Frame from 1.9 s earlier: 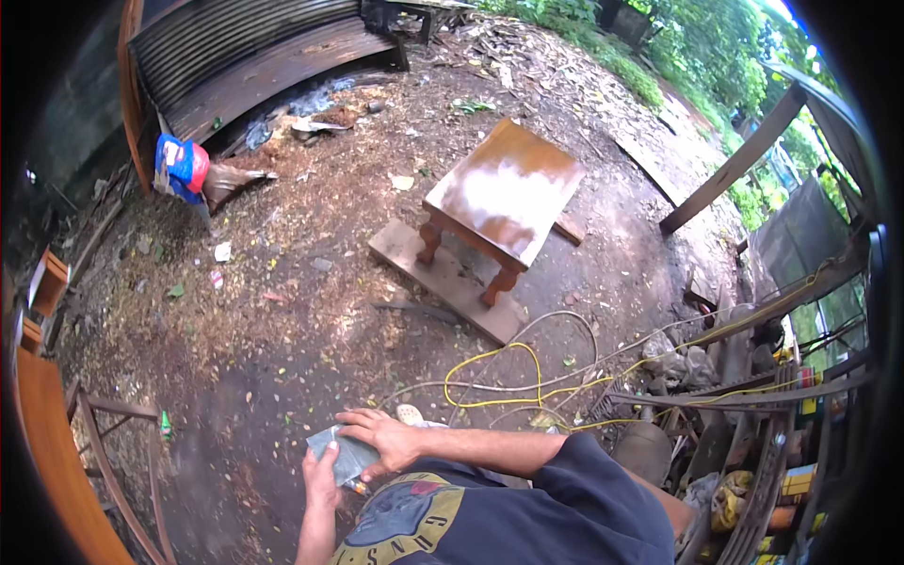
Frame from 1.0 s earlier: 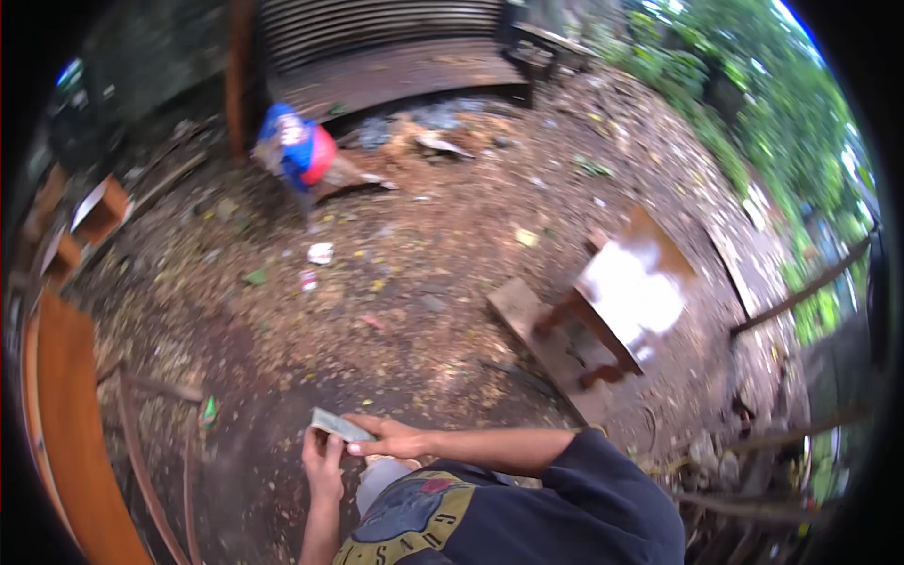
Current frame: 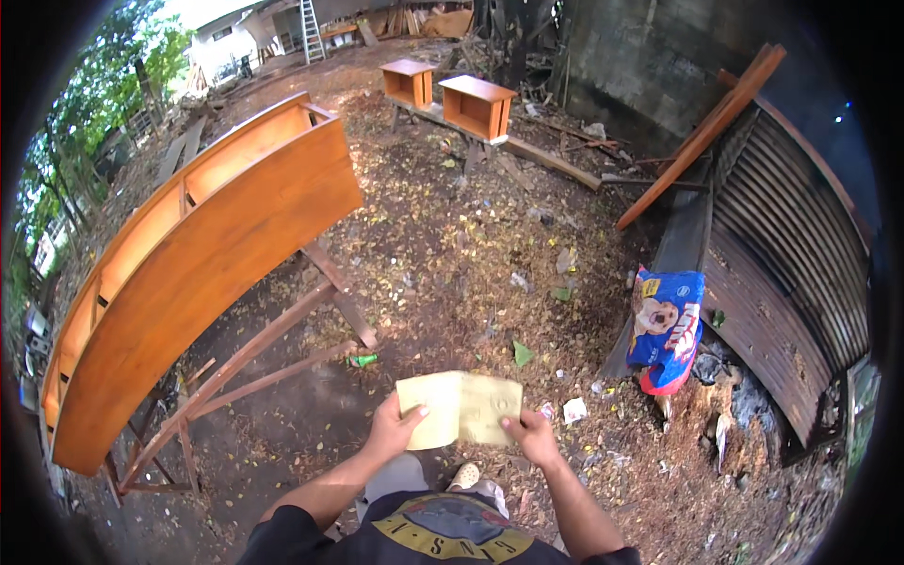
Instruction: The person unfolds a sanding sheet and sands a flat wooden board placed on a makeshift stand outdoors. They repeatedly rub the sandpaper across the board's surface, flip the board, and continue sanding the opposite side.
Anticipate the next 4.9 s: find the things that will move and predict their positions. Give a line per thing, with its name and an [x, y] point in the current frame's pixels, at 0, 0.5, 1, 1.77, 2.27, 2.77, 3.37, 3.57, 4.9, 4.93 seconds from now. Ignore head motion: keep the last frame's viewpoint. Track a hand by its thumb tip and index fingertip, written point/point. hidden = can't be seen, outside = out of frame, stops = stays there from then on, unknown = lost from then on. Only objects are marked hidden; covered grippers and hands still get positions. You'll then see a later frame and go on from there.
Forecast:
gray sandpaper sheet with yellow backing: [459, 408] [465, 314] [443, 221] [446, 132] [412, 117] [387, 91] [366, 77] [361, 76] [368, 67] [370, 67]
left hand: [421, 411]/[420, 402] [435, 309]/[435, 306] [413, 218]/[411, 225] [421, 136]/[421, 133] [395, 119]/[394, 120] [363, 94]/[368, 94] [361, 81]/[361, 82] [355, 77]/[356, 77] [365, 66]/[365, 65] [366, 65]/[367, 65]
right hand: [501, 420]/[500, 417] [498, 301]/[494, 307] [477, 222]/[478, 228] [466, 124]/[462, 123] [425, 110]/[422, 108] [402, 90]/[400, 88] [377, 66]/[374, 68] [373, 66]/[370, 72] stops

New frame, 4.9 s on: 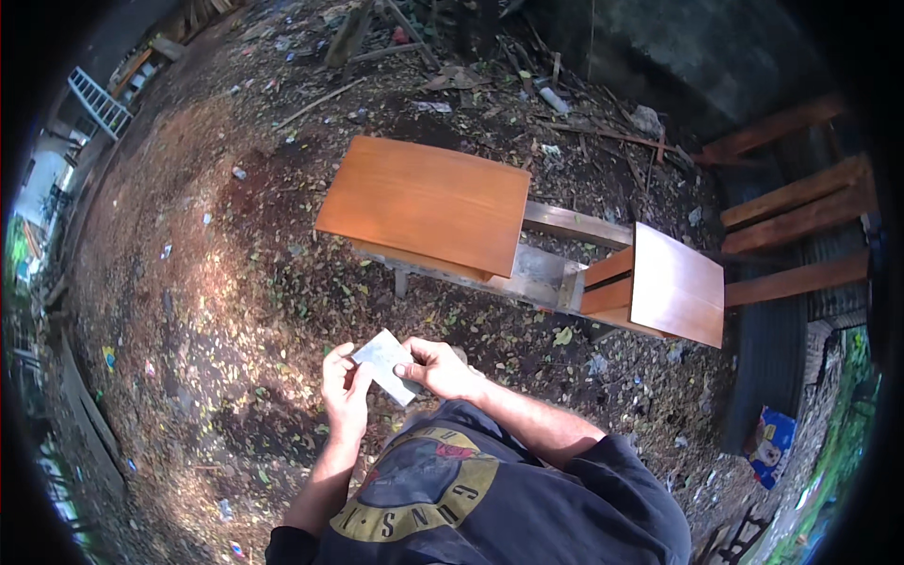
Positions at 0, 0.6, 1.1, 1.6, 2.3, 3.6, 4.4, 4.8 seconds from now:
gray sandpaper sheet with yellow backing: [390, 364] [440, 316] [541, 412] [500, 380] [511, 378] [537, 409] [535, 387] [523, 376]
left hand: [366, 367]/[360, 357] [383, 328]/[381, 335] [299, 316]/[290, 327] [316, 228]/[313, 219] unknown
right hand: [396, 373]/[392, 364] [457, 334]/[433, 311] [537, 415]/[540, 415] [499, 383]/[501, 387] [507, 380]/[509, 382] [528, 410]/[525, 416] [529, 391]/[526, 396] [523, 376]/[523, 382]

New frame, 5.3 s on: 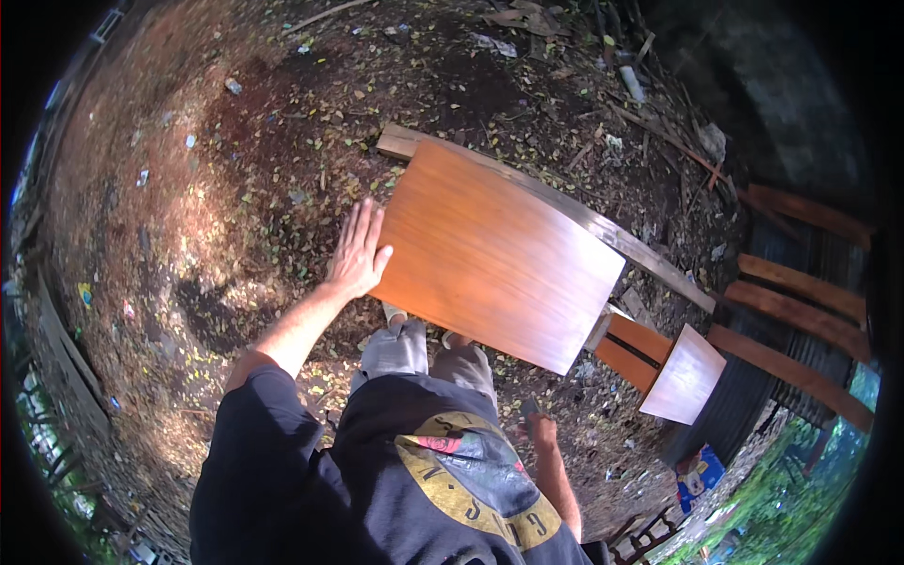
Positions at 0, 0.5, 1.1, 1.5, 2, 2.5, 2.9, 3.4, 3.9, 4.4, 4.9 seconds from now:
gray sandpaper sheet with yellow backing: [530, 410] [526, 402] [517, 410] [485, 374] [488, 368] [493, 365] [493, 363] [485, 323] [484, 324] [471, 341] [478, 328]
left hand: [385, 245]/[374, 206] [397, 297]/[396, 254] [395, 329]/[407, 301] [451, 351]/[455, 324] [460, 351]/[469, 336] [464, 351]/[477, 330] [464, 352]/[474, 334] [464, 316]/[459, 317] [472, 329]/[466, 331] [470, 336]/[479, 307] [477, 335]/[481, 296]
right hand: [531, 412]/[527, 413] [527, 406]/[526, 406] [515, 413]/[512, 413] [495, 379]/[482, 364] [503, 368]/[483, 355] [523, 359]/[493, 348] [534, 357]/[497, 344] [504, 364]/[487, 342] [481, 348]/[498, 329] [472, 357]/[477, 331] [473, 351]/[476, 333]

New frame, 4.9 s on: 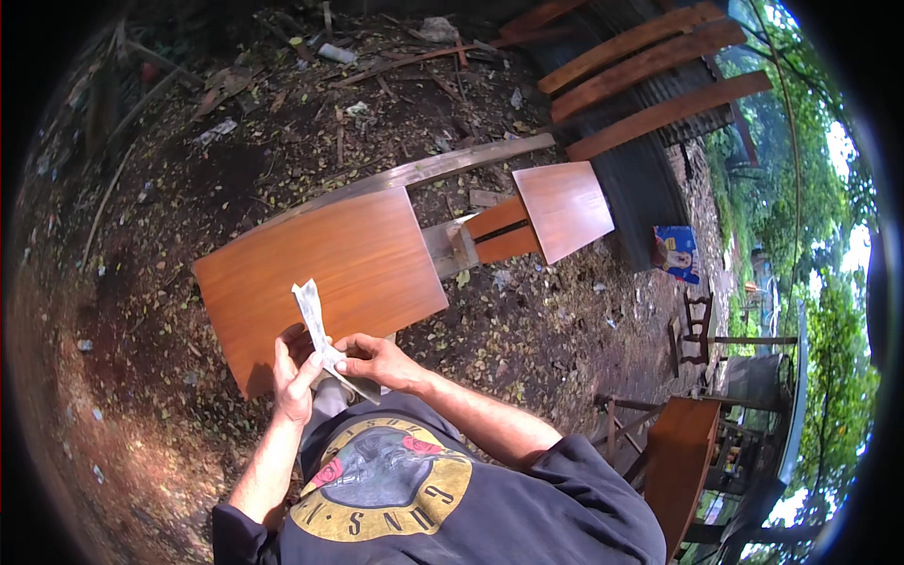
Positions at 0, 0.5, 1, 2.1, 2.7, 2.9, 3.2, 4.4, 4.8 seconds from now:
gray sandpaper sheet with yellow backing: [325, 347] [323, 338] [317, 337] [315, 331] [342, 330] [334, 333] [325, 347] [337, 382] [277, 419]
left hand: [319, 354]/[305, 326] [324, 356]/[309, 321] [317, 359]/[306, 316] [317, 349]/[298, 312] [326, 356]/[301, 316] [316, 354]/[303, 332] [304, 362]/[298, 358] [310, 398]/[307, 376] [269, 437]/[264, 425]
right hand: [340, 366]/[336, 350] [338, 366]/[334, 349] [337, 390]/[330, 351] [332, 371]/[325, 338] [364, 322]/[374, 297] [358, 325]/[365, 291] [348, 340]/[350, 328] [365, 382]/[347, 375] [301, 413]/[295, 405]

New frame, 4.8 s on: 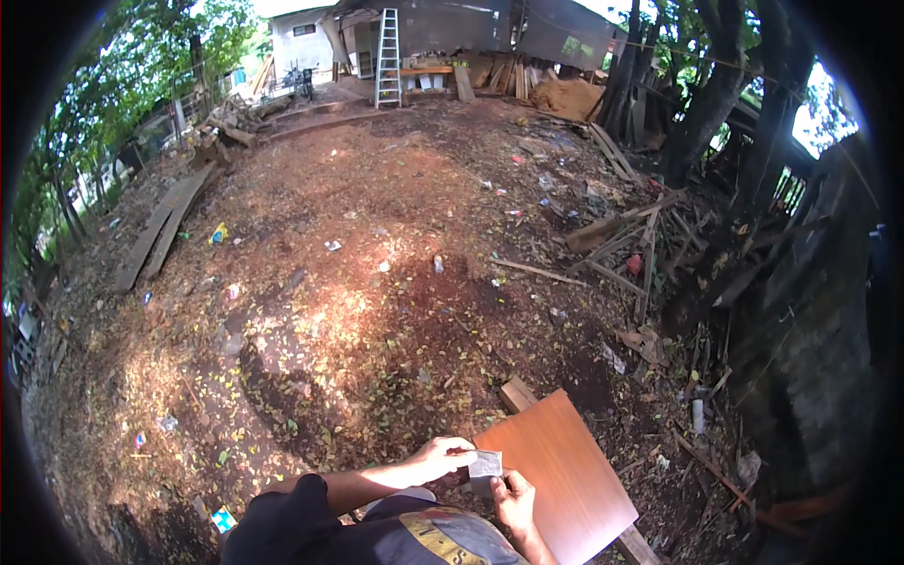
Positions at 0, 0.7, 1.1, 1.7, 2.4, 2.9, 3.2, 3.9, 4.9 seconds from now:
gray sandpaper sheet with yellow backing: [484, 463] [435, 414] [488, 451] [541, 485] [543, 478] [555, 503] [558, 517] [558, 526] [553, 533]
left hand: [473, 457]/[476, 453] [444, 385]/[442, 389] [495, 429]/[486, 432] [545, 466]/[538, 468] [529, 458]/[527, 462] [522, 459]/[533, 436] [517, 451]/[531, 424] [542, 453]/[559, 430] [562, 488]/[580, 467]
right hand: [491, 482]/[495, 477] [443, 412]/[439, 421] [512, 450]/[503, 452] [560, 487]/[548, 476] [551, 497]/[545, 466] [557, 518]/[561, 493] [556, 532]/[562, 511] [555, 539]/[561, 520] [554, 546]/[555, 532]

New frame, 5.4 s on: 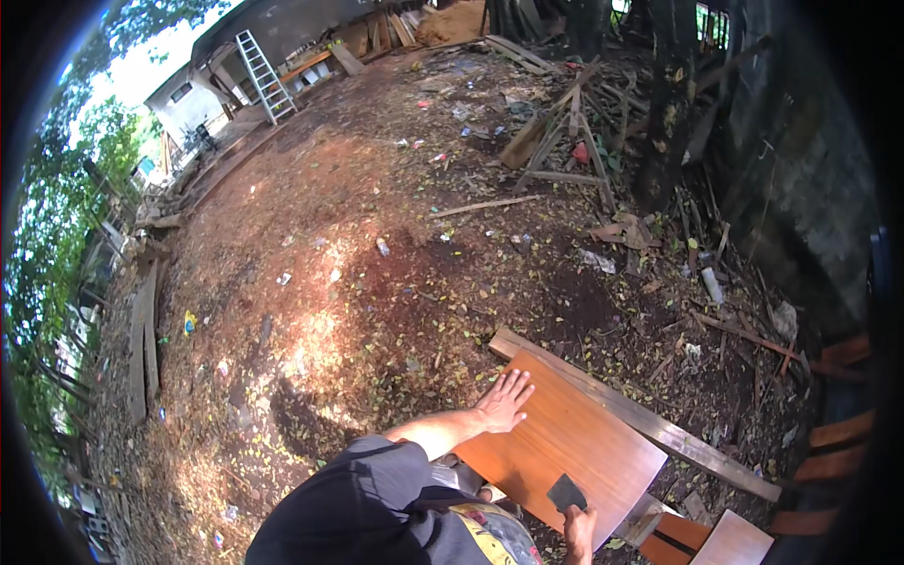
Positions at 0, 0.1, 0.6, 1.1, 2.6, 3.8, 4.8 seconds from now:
left hand: [523, 414]/[531, 385] [519, 412]/[526, 383] [487, 460]/[501, 431] [510, 430]/[520, 400] [500, 448]/[512, 419] [499, 448]/[510, 421] [487, 460]/[503, 434]

